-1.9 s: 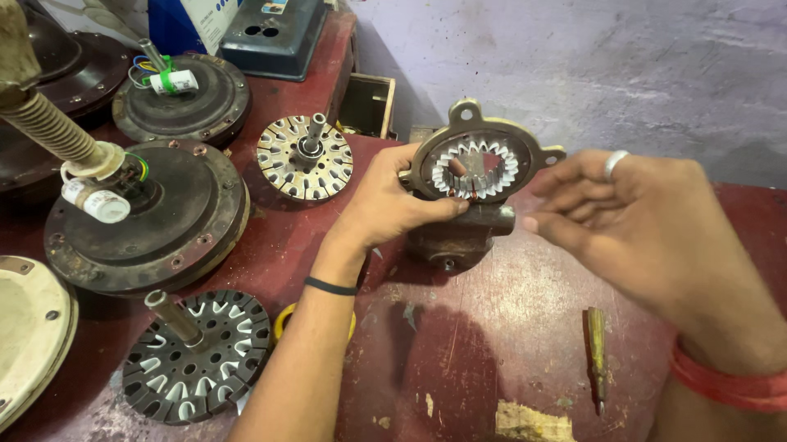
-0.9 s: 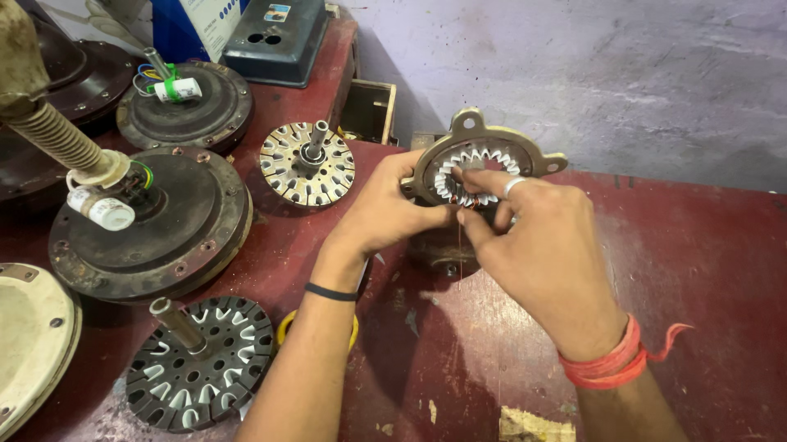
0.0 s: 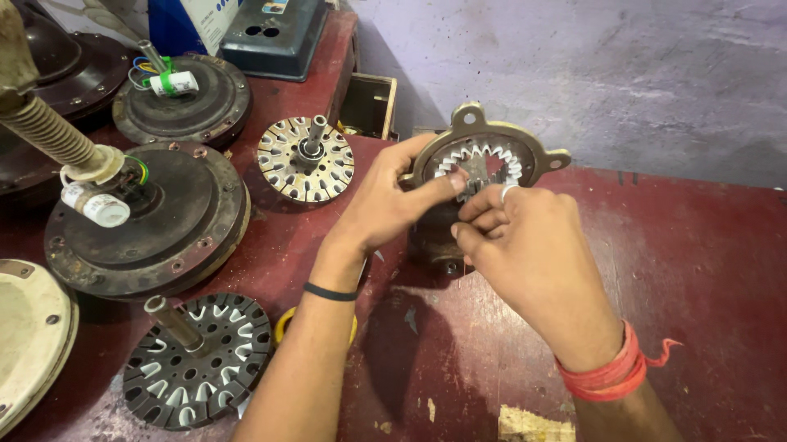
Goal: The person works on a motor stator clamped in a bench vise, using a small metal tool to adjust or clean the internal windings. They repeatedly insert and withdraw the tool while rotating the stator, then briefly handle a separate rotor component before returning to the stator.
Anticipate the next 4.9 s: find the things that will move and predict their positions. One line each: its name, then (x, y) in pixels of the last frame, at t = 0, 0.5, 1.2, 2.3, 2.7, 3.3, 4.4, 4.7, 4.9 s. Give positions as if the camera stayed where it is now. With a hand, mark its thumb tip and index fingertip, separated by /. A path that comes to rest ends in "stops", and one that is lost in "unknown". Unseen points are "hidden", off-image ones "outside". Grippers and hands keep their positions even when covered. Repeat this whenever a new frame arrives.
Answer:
left hand: (455, 182)/(467, 149) (422, 167)/(453, 133) (423, 162)/(467, 149) (409, 173)/(463, 143) (409, 173)/(463, 143) (415, 178)/(465, 162) (424, 181)/(459, 160) stops
right hand: (463, 228)/(465, 217) (470, 208)/(469, 203) (466, 208)/(468, 206) (461, 202)/(459, 212) (464, 198)/(465, 197) (461, 212)/(470, 198) (470, 203)/(475, 191) (464, 198)/(471, 183) (465, 192)/(469, 184)

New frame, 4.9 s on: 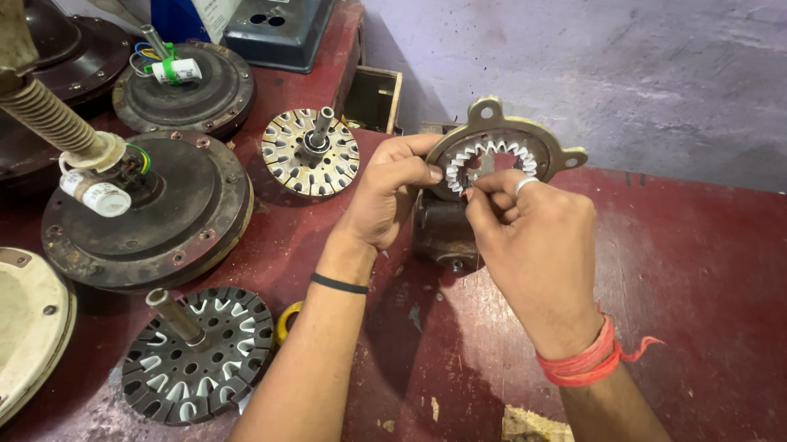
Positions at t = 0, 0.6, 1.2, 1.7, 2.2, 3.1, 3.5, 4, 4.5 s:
thin copper winding wire: (467, 194) (463, 194) (465, 215) (465, 222) (470, 223) (461, 228) (458, 231) (449, 234) (459, 225)
left hand: (431, 173)/(468, 152) (451, 187)/(471, 162) (469, 203)/(473, 172) (472, 208)/(476, 172) (470, 203)/(476, 166) (463, 198)/(468, 160) (469, 205)/(476, 152) (463, 207)/(463, 177) (464, 204)/(472, 172)
right hand: (474, 188)/(478, 180) (463, 197)/(472, 196) (524, 246)/(526, 231) (483, 214)/(489, 149) (480, 207)/(486, 165) (480, 202)/(475, 168) (486, 202)/(476, 172) (497, 227)/(507, 194) (440, 267)/(452, 276)

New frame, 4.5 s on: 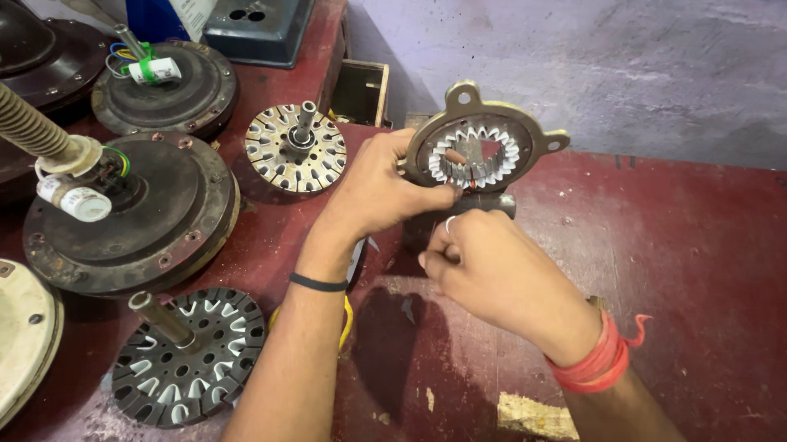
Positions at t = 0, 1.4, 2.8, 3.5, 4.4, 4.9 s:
left hand: (449, 194)/(456, 161) (454, 205)/(461, 166) (454, 192)/(466, 167) (452, 197)/(461, 134) (455, 192)/(462, 146) (455, 191)/(464, 147)
right hand: (426, 259)/(439, 267) (528, 208)/(563, 212) (467, 187)/(482, 154) (467, 193)/(483, 147) (467, 195)/(485, 139) (462, 192)/(490, 124)

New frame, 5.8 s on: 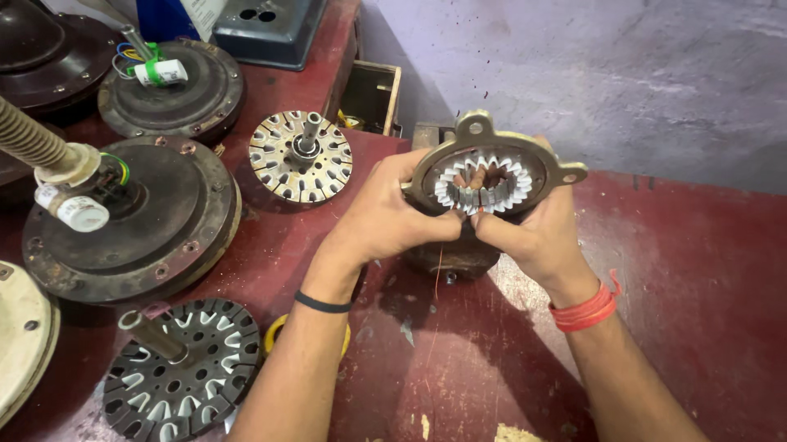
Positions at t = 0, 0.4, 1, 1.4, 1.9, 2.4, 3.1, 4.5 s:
thin copper winding wire: (441, 252) (443, 249) (438, 246) (438, 254) (447, 254) (460, 280) (497, 259) (460, 223)
left hand: (464, 221)/(472, 173) (460, 218)/(467, 170) (458, 217)/(456, 154) (455, 217)/(463, 168) (464, 215)/(467, 177) (466, 222)/(458, 150) (471, 238)/(425, 144) (451, 212)/(447, 242)
right hand: (475, 212)/(491, 147) (478, 216)/(499, 145) (470, 210)/(484, 167) (473, 220)/(479, 183) (488, 227)/(536, 200) outside/(518, 355) (627, 311)/(612, 273) (478, 231)/(492, 225)

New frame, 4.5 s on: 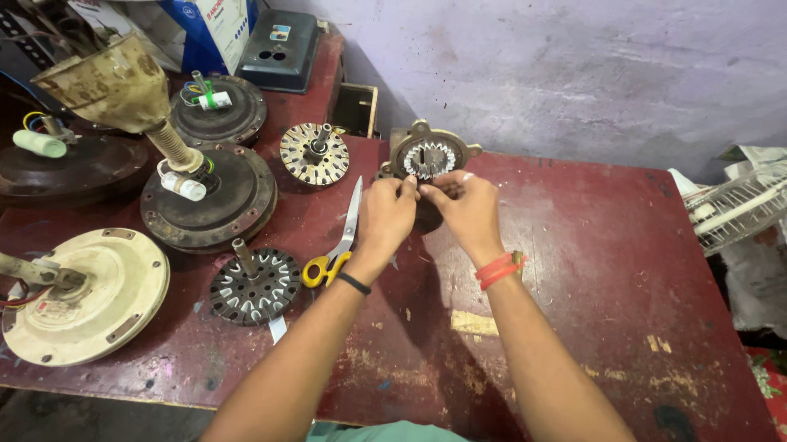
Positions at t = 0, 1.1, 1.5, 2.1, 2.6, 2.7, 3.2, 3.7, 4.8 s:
thin copper winding wire: (418, 185) (418, 180) (417, 178) (419, 181) (420, 182) (419, 181) (414, 189) (411, 189) (404, 204)
left hand: (411, 178)/(412, 197) (413, 176)/(417, 193) (413, 175)/(412, 196) (414, 179)/(412, 197) (412, 178)/(412, 198) (413, 179)/(412, 200) (413, 194)/(408, 209) (401, 197)/(406, 194) (394, 235)/(397, 230)
right hand: (429, 189)/(437, 187) (423, 184)/(422, 152) (421, 182)/(419, 150) (431, 184)/(422, 156) (428, 182)/(422, 158) (430, 181)/(422, 157) (426, 183)/(424, 152) (425, 184)/(420, 159) (425, 185)/(425, 162)

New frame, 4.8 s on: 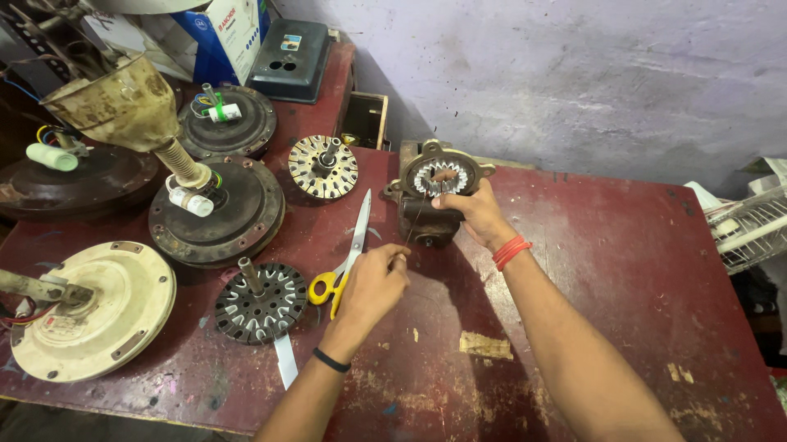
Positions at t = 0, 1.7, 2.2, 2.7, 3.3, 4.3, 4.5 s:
thin copper winding wire: (414, 223) (435, 201) (439, 199) (443, 197) (425, 211) (441, 195) (441, 195)
left hand: (404, 256)/(407, 250) (130, 55)/(88, 17) (249, 102)/(223, 73) (433, 203)/(435, 173) (429, 197)/(432, 167) (441, 199)/(437, 180) (440, 197)/(435, 175)
right hand: (437, 203)/(437, 179) (438, 208)/(443, 178) (441, 206)/(468, 179) (457, 209)/(470, 199) (410, 223)/(415, 226) (476, 303)/(513, 294) (517, 300)/(570, 299)

